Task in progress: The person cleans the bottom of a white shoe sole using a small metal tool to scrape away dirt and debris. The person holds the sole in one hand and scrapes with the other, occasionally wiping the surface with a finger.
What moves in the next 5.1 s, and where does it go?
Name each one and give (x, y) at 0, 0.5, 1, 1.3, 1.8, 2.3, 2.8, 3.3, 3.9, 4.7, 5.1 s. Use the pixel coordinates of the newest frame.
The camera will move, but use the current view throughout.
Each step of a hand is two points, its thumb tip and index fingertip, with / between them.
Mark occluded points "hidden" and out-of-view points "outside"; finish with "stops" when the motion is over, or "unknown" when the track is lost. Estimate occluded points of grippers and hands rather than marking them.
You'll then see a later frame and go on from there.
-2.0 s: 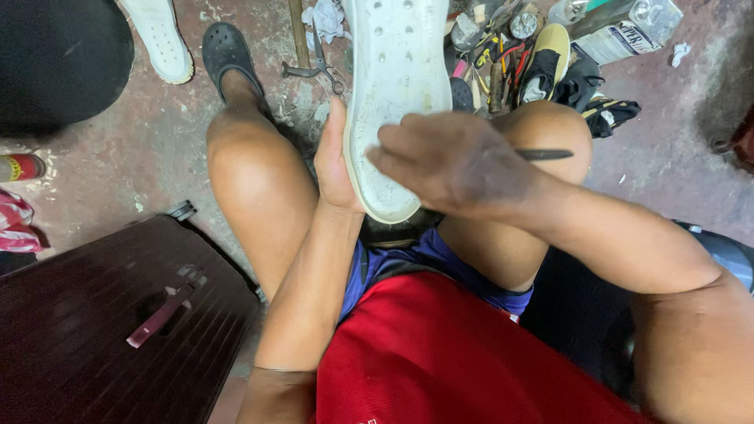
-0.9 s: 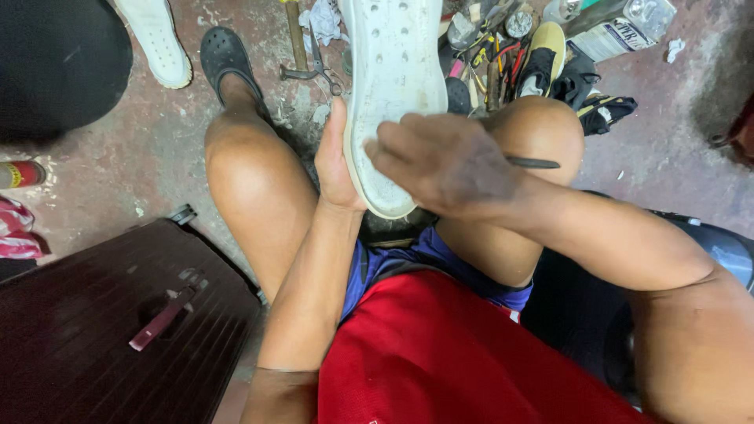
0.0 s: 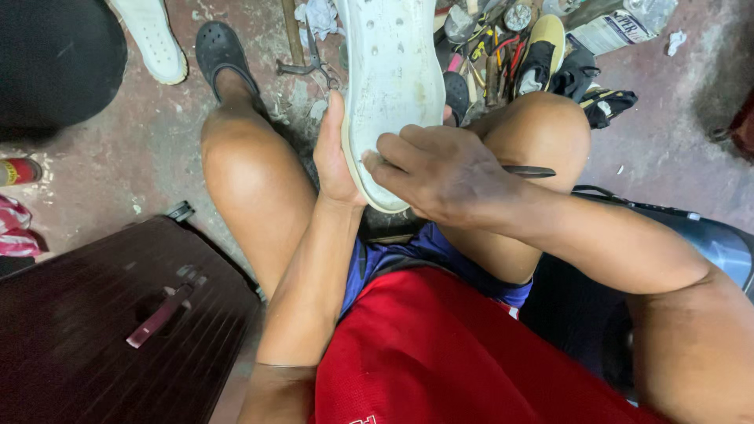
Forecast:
white shoe sole: (392, 77) (398, 75) (403, 73) (400, 75) (402, 79) (396, 76) (378, 74) (372, 55) (310, 121) (292, 119) (293, 122)
metal scissors: (516, 171) (528, 146) (534, 138) (530, 143) (524, 166) (520, 162) (497, 137) (478, 118) (457, 148) (452, 143) (453, 151)
left hand: (331, 98)/(398, 77) (339, 100)/(395, 79) (340, 102)/(398, 82) (338, 101)/(398, 81) (338, 98)/(411, 82) (332, 95)/(408, 84) (310, 107)/(399, 75) (341, 97)/(355, 68) (361, 179)/(356, 169) (369, 194)/(363, 193) (368, 188)/(362, 186)
right hand: (397, 172)/(364, 145) (402, 154)/(375, 126) (404, 153)/(375, 130) (405, 159)/(375, 133) (404, 175)/(375, 153) (411, 187)/(374, 158) (430, 147)/(419, 135) (427, 134)/(412, 102) (401, 153)/(413, 152) (398, 154)/(406, 149) (399, 159)/(405, 152)

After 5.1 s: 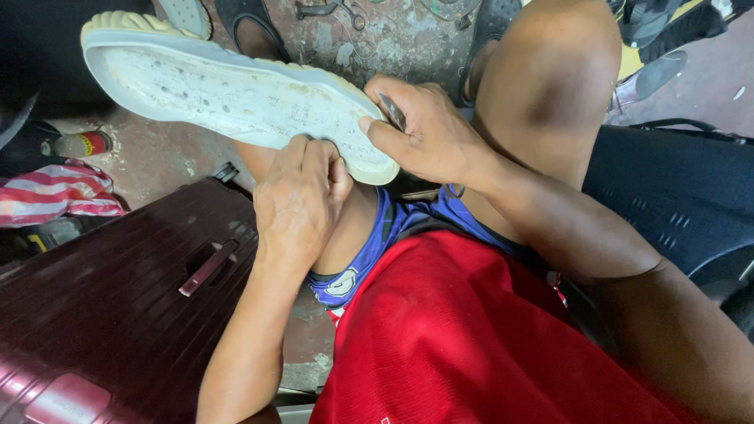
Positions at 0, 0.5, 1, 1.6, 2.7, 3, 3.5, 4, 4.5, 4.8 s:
white shoe sole: (242, 100) (234, 97) (216, 79) (222, 99) (211, 52) (219, 46) (214, 79) (252, 145) (305, 104) (332, 78)
metal scissors: (397, 118) (392, 112) (398, 86) (463, 127) (420, 35) stops
small white cloth: hidden hidden hidden hidden (414, 117) (415, 128) (343, 52) outside (321, 34) outside
left hand: (340, 159)/(329, 158) (241, 187)/(262, 199) (264, 159)/(244, 113) (319, 140)/(310, 114) (244, 110)/(256, 101) (254, 104)/(262, 93) (268, 116)/(275, 113) (291, 139)/(295, 136) (321, 117)/(324, 124) (344, 97)/(339, 103)
right hand: (366, 125)/(376, 115) (364, 120)/(373, 110) (357, 100)/(349, 108) (406, 45)/(407, 82) (405, 111)/(419, 98) (411, 129)/(415, 127) (323, 32)/(329, 34) outside (308, 44)/(321, 22) outside

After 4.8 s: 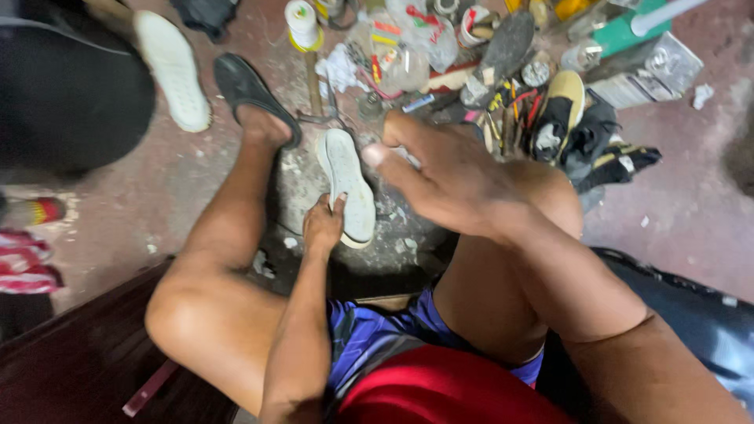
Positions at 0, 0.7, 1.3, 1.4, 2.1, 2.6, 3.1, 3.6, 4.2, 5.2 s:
white shoe sole: (348, 186) (322, 265) stops
small white cloth: (401, 155) (408, 190) (389, 189) (382, 186) (354, 182) (372, 176) (376, 174) (381, 145) (356, 132) (476, 141)
left hand: (343, 193)/(334, 195) (358, 178)/(351, 193) (375, 181)/(372, 166) (366, 180)/(371, 170) (369, 184)/(346, 163) (376, 191)/(368, 168) (377, 181)/(362, 171) (378, 176)/(365, 158) (325, 131)/(332, 134) (378, 156)/(370, 140)
right hand: (385, 154)/(401, 151) (404, 198)/(397, 182) (383, 200)/(381, 183) (368, 193)/(371, 174) (353, 176)/(355, 185) (367, 171)/(374, 174) (376, 184)/(373, 168) (370, 152)/(369, 139) (356, 127)/(362, 127) (476, 145)/(481, 134)

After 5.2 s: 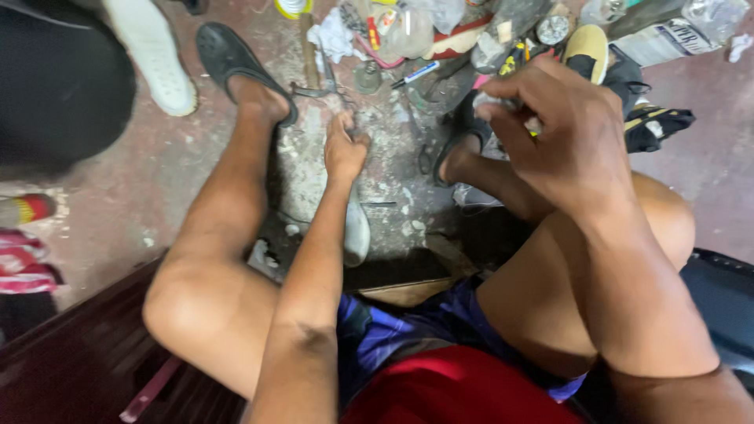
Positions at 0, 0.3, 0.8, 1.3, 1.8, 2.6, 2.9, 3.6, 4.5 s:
white shoe sole: (355, 224) (355, 224) (355, 224) (355, 224) (355, 224) (355, 224) (355, 224) (355, 224) (323, 225)
small white cloth: (492, 106) (522, 148) (462, 170) (333, 202) (299, 222) (337, 223) (333, 217) (461, 167) (416, 185)
clear glass bottle with green label: (368, 78) (368, 78) (311, 78) (241, 390) (225, 373) (299, 332) (318, 301) (327, 98) (322, 99)
left hand: (362, 131)/(350, 114) (346, 107)/(310, 69) (339, 99)/(311, 66) (344, 238)/(306, 208) (334, 271)/(307, 241) (347, 291)/(324, 275) (352, 271)/(327, 241) (337, 110)/(313, 76) (317, 207)/(295, 214)
right hand: (492, 112)/(499, 96) (501, 156)/(512, 135) (459, 178)/(464, 153) (330, 215)/(321, 187) (300, 230)/(296, 221) (334, 223)/(341, 221) (341, 219)/(337, 215) (463, 166)/(470, 159) (402, 174)/(412, 166)

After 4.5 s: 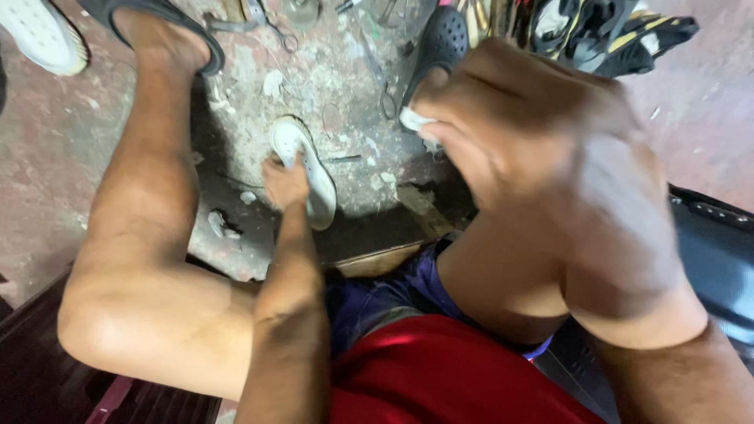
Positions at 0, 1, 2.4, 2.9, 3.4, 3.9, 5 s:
white shoe sole: (306, 171) (269, 203) (322, 190) (338, 192) (278, 182) (313, 184) (318, 185)
small white cloth: (418, 121) (244, 277) (201, 243) hidden hidden hidden hidden
left hand: (300, 150)/(275, 158) (130, 258)/(219, 195) (184, 189)/(236, 139) (193, 193)/(242, 133) (143, 203)/(217, 140) (161, 182)/(223, 128) (178, 189)/(217, 119)
right hand: (402, 106)/(414, 96) (252, 284)/(242, 278) (224, 249)/(211, 246) (195, 239)/(184, 231) (262, 287)/(247, 282) (182, 267)/(180, 255) (211, 234)/(206, 228)

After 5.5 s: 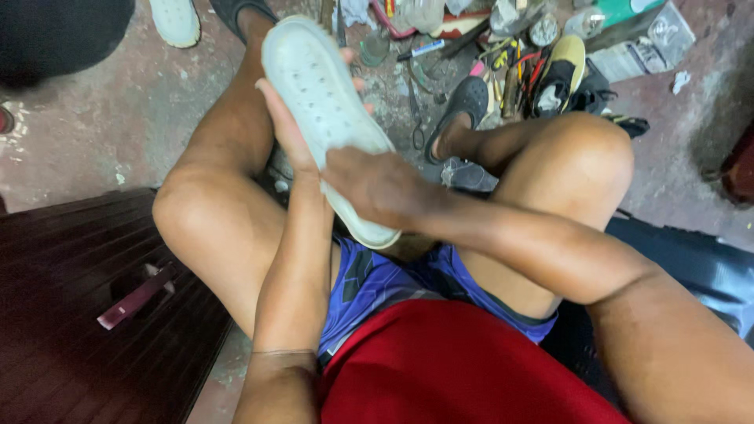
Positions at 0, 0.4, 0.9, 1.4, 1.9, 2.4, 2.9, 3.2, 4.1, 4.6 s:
white shoe sole: (330, 127) (334, 124) (327, 119) (353, 141) (377, 163) (373, 153) (381, 162) (381, 159) (343, 154) (363, 152)
small white cloth: hidden hidden hidden hidden hidden hidden hidden (350, 76) (393, 33) (386, 70)
left hand: (255, 82)/(320, 42) (256, 80)/(325, 39) (245, 65)/(312, 30) (289, 82)/(345, 57) (314, 91)/(367, 66) (311, 85)/(364, 56) (318, 92)/(367, 62) (317, 93)/(363, 65) (279, 94)/(348, 69) (294, 87)/(367, 66)
right hand: (335, 184)/(332, 173) (340, 159)/(332, 143) (377, 151)/(378, 146) (369, 110)/(379, 109) (373, 72)/(376, 65) (361, 76)/(362, 66) (378, 67)/(384, 64) (352, 76)/(357, 66) (392, 52)/(390, 41) (384, 69)/(389, 59)

